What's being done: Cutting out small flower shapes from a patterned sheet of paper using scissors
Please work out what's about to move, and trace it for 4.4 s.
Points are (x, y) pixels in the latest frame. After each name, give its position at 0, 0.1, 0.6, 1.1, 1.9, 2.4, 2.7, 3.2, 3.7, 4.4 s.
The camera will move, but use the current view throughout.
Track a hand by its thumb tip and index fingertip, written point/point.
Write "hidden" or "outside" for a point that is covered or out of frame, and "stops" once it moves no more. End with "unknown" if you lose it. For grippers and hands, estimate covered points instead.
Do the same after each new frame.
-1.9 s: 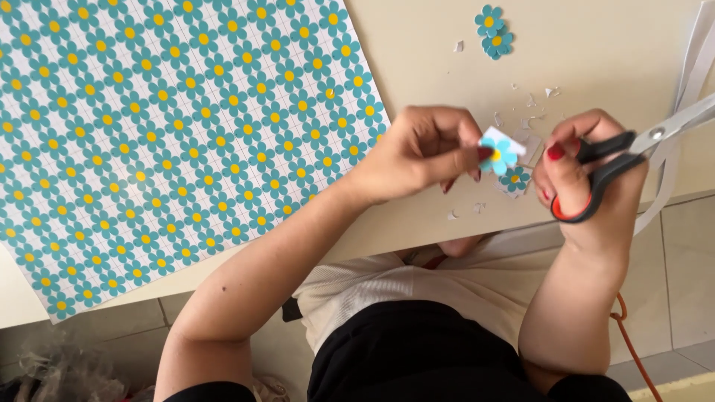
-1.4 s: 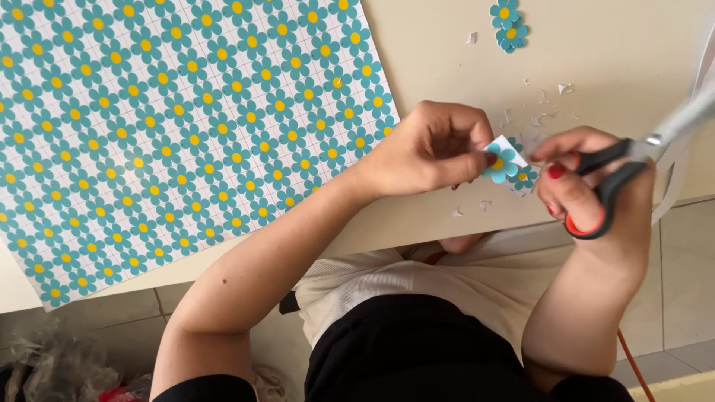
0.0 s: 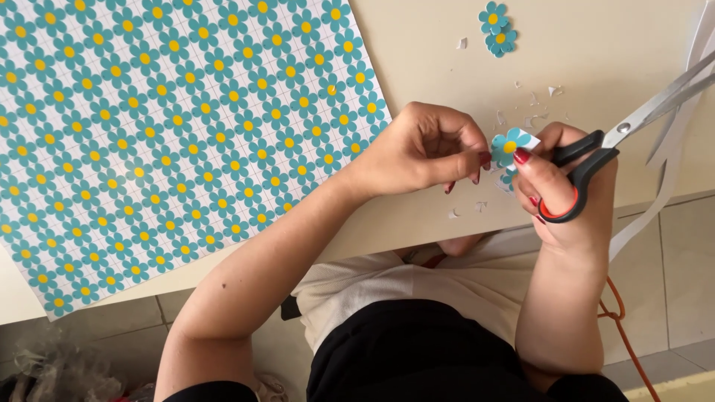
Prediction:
black and orange scissors: (611, 140) (608, 139) (569, 136) (510, 224) (492, 225) (489, 222) (490, 222) (490, 223) (489, 221) (487, 218)
blue paper flower with white corner: (512, 146) (509, 144) (484, 166) (474, 155) (481, 183) stops
left hand: (483, 161)/(485, 168) (482, 160)/(483, 167) (483, 147)/(492, 137) (481, 133)/(477, 84) (494, 165)/(496, 123) (490, 167)/(496, 127) stops
right hand: (519, 150)/(542, 168) (517, 149)/(537, 167) (496, 169)/(513, 178) (501, 247)/(491, 259) (485, 255)/(488, 258) (486, 254)/(481, 257) (495, 258)/(484, 257) (489, 261)/(484, 258) (485, 264)/(484, 256) (479, 262)/(480, 255)

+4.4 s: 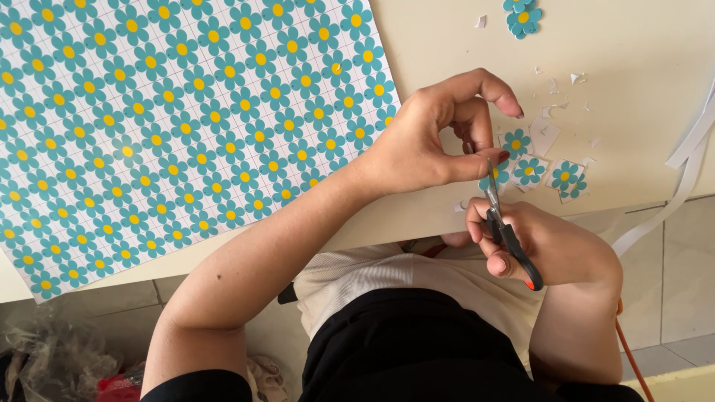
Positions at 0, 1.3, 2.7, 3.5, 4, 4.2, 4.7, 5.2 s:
black and orange scissors: (496, 211) (501, 208) (504, 202) stops
blue paper flower with white corner: (495, 173) (496, 165) (505, 160) stops
left hand: (503, 155)/(515, 115) (503, 140)/(525, 147) (498, 121)/(533, 155) (511, 182)/(541, 143) (511, 182)/(537, 140) stops
right hand: (485, 257)/(487, 249) (485, 245)/(496, 244) (496, 243)/(498, 240) (510, 244)/(504, 242) (505, 244)/(504, 239) (509, 238)/(503, 239) (508, 248)/(499, 241) (508, 244)/(500, 240)

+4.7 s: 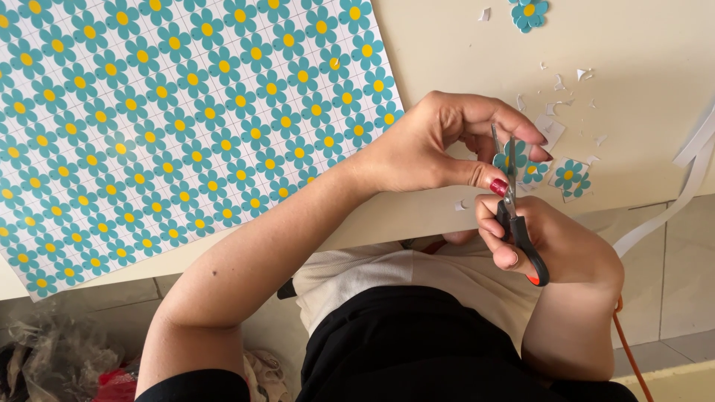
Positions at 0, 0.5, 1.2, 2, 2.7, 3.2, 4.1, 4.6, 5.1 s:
black and orange scissors: (511, 202) (510, 200) (532, 204) (644, 133) (563, 169) (666, 163) (643, 151) (531, 175) (532, 175)
blue paper flower with white corner: (511, 159) (510, 157) (509, 133) (518, 142) (520, 121) (527, 142) (524, 138) (523, 134) (524, 144)
left hand: (511, 188)/(541, 144) (513, 186)/(539, 141) (508, 165)/(532, 98) (508, 175)/(534, 113) (508, 150)/(509, 97) (517, 170)/(516, 123) (513, 168)/(504, 125) (514, 163)/(507, 120) (513, 168)/(509, 131)
right hand: (509, 251)/(501, 243) (510, 247)/(502, 242) (504, 222)/(495, 234) (547, 139)/(545, 153) (522, 192)/(499, 188) (628, 203)/(555, 154) (619, 194)/(530, 132) (490, 213)/(504, 238) (493, 215)/(484, 200)

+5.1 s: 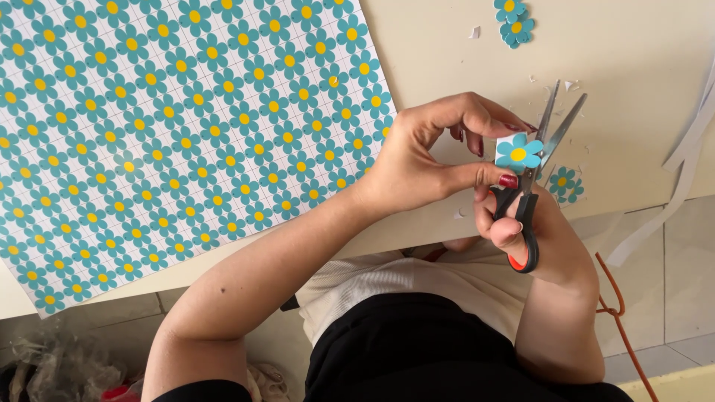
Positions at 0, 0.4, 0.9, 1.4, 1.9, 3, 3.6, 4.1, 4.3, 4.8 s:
black and orange scissors: (528, 182) (527, 184) (527, 185) (526, 184) (526, 184) (529, 188) (652, 183) (618, 156) (612, 152) (681, 160)
blue paper flower with white corner: (518, 153) (517, 152) (518, 156) (517, 155) (518, 155) (520, 157) (511, 127) (507, 185) (509, 174) (567, 167)
left hand: (509, 176)/(503, 141) (510, 176)/(503, 140) (511, 180)/(503, 147) (512, 179)/(501, 149) (514, 179)/(501, 147) (513, 179)/(509, 143) (503, 152)/(521, 102) (502, 203)/(521, 143) (505, 194)/(526, 137) (543, 162)/(557, 112)
right hand: (492, 221)/(483, 207) (495, 224)/(481, 210) (491, 216)/(489, 219) (486, 214)/(495, 213) (489, 217)/(496, 212) (497, 221)/(505, 220) (596, 191)/(577, 189) (527, 179)/(520, 170) (526, 176)/(524, 177) (585, 169)/(581, 185)

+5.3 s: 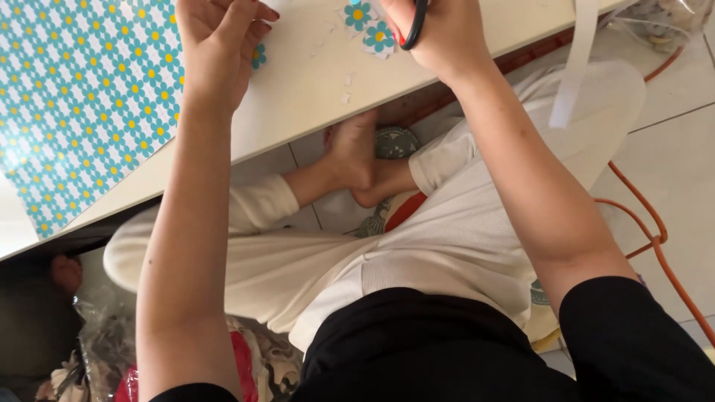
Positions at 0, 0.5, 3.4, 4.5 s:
black and orange scissors: (417, 16) (436, 3) outside outside
blue paper flower with white corner: (356, 18) (368, 19) outside outside
left hand: outside (270, 42)/(274, 23) outside outside
right hand: outside/(404, 31) (384, 19)/(390, 34) outside outside

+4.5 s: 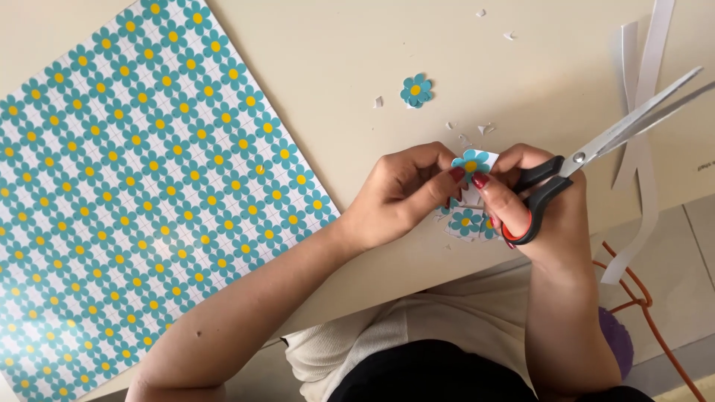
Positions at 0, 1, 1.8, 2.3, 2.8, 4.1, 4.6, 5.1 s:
black and orange scissors: (571, 165) (638, 210) (626, 285) (619, 220) (511, 255) (486, 247) (486, 247) (479, 246)
blue paper flower with white corner: (473, 165) (459, 143) (411, 182) (449, 204) (442, 192) (455, 211) (470, 213) (464, 204)
left hand: (458, 173)/(454, 191) (449, 155)/(440, 181) (404, 197)/(409, 214) (438, 216)/(442, 232) (429, 195)/(422, 227) (444, 211)/(419, 235) (456, 211)/(449, 232) (447, 208)/(438, 229)
right hand: (483, 180)/(495, 177) (547, 209)/(555, 184) (549, 226)/(570, 226) (574, 257)/(542, 230) (496, 304)/(484, 285) (496, 309)/(482, 300) (482, 310)/(483, 295) (461, 299)/(480, 289)

